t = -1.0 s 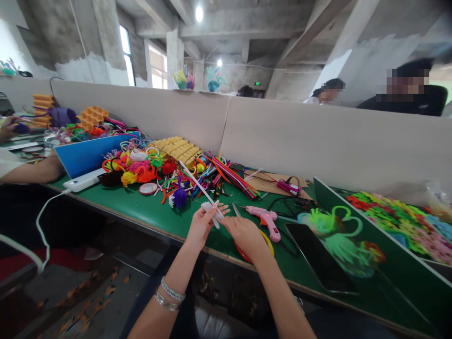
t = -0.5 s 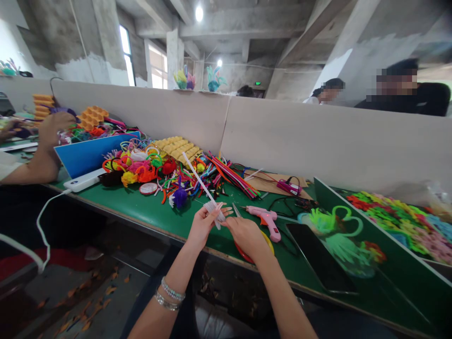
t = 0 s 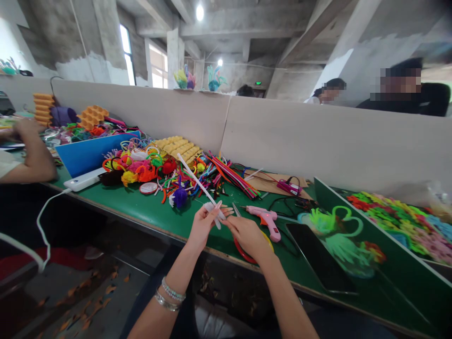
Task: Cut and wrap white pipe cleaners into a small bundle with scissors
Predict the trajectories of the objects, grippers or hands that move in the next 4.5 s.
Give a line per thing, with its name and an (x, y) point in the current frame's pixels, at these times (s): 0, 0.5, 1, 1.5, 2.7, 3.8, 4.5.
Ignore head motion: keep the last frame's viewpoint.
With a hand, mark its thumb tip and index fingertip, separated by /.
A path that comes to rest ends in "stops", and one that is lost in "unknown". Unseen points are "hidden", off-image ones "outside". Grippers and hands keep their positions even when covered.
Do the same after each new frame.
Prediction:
white pipe cleaner bundle: (215, 211) (215, 210) (215, 212) (216, 211) (218, 212) (225, 219) (224, 218)
left hand: (220, 207)/(222, 204) (218, 206)/(221, 202) (217, 206)/(220, 202) (218, 205)/(221, 201) (224, 210)/(228, 208) (232, 221)/(233, 223) (232, 218)/(233, 222)
right hand: (225, 222)/(226, 229) (223, 221)/(227, 232) (224, 222)/(226, 232) (225, 221)/(227, 232) (225, 222)/(226, 232) (237, 219)/(227, 208) (233, 219)/(225, 210)

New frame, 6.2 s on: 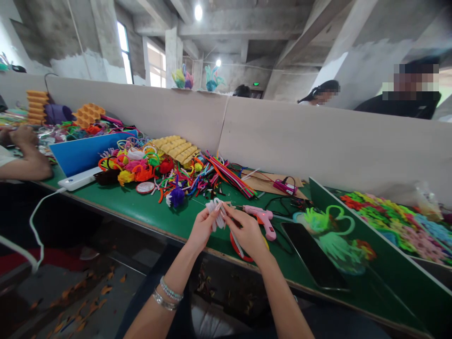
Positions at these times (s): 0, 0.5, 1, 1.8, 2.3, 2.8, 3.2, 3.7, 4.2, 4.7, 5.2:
white pipe cleaner bundle: (217, 212) (214, 211) (225, 218) (228, 221) (226, 221) (217, 215) (213, 212) (213, 213) (212, 213) (209, 216) (207, 217)
left hand: (220, 208)/(225, 203) (218, 207)/(222, 203) (231, 222)/(232, 228) (230, 225)/(234, 227) (229, 225)/(232, 231) (224, 211)/(225, 209) (215, 206)/(218, 201) (215, 203)/(219, 200) (214, 204)/(217, 198) (209, 201)/(212, 200) (207, 200)/(209, 199)
right hand: (226, 217)/(220, 205) (223, 223)/(217, 210) (229, 216)/(235, 222) (232, 215)/(233, 221) (232, 215)/(231, 219) (237, 209)/(237, 216) (224, 217)/(226, 228) (223, 220)/(225, 230) (223, 222)/(227, 233) (225, 220)/(223, 224) (220, 233)/(214, 224)

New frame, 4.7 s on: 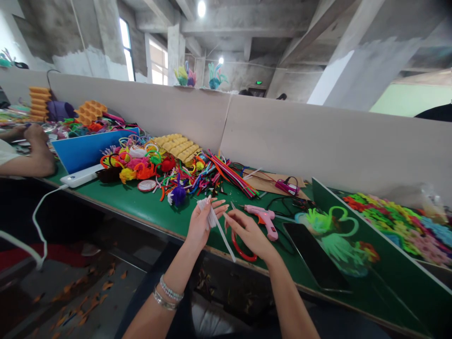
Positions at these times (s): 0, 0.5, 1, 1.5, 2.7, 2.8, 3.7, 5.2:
white pipe cleaner bundle: (211, 215) (209, 216) (199, 210) (188, 207) (203, 217) (205, 217) (205, 212) (200, 217)
red and yellow handled scissors: (243, 233) (243, 233) (243, 233) (243, 228) (242, 218) (240, 218) (234, 219) (246, 217)
left hand: (211, 200)/(214, 199) (209, 199)/(211, 198) (197, 194)/(200, 193) (183, 194)/(185, 191) (206, 197)/(207, 201) (208, 199)/(210, 201) (210, 203)/(208, 212) (204, 199)/(209, 202)
right hand: (228, 219)/(225, 223) (222, 233)/(216, 223) (238, 230)/(235, 226) (242, 239)/(250, 229) (238, 225)/(251, 216) (237, 225)/(250, 217) (232, 226)/(244, 218) (242, 224)/(254, 216)

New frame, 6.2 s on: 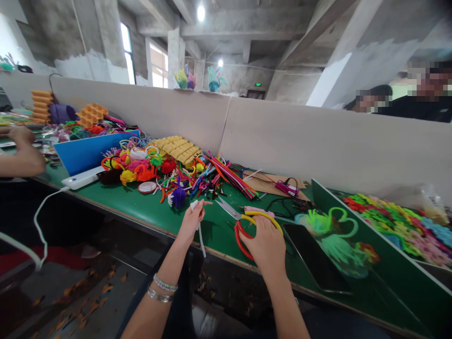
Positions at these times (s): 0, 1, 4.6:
white pipe cleaner bundle: (198, 217) (191, 203) (197, 189)
red and yellow handled scissors: (244, 220) (226, 229) hidden
left hand: (206, 201)/(209, 203) (180, 193)/(181, 180) (186, 182)/(188, 172)
right hand: (241, 227)/(253, 218) (220, 235)/(230, 224) unknown

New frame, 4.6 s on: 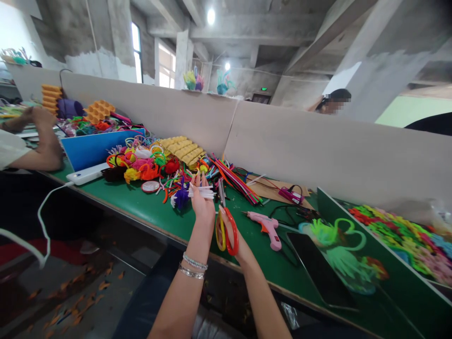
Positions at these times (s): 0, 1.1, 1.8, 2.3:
white pipe cleaner bundle: (202, 192) (207, 209) (219, 225) (222, 229)
red and yellow handled scissors: hidden (252, 238) (261, 243) (261, 243)
left hand: (191, 184)/(193, 174) (214, 203)/(218, 203) (226, 212)/(235, 214) (226, 216)/(234, 220)

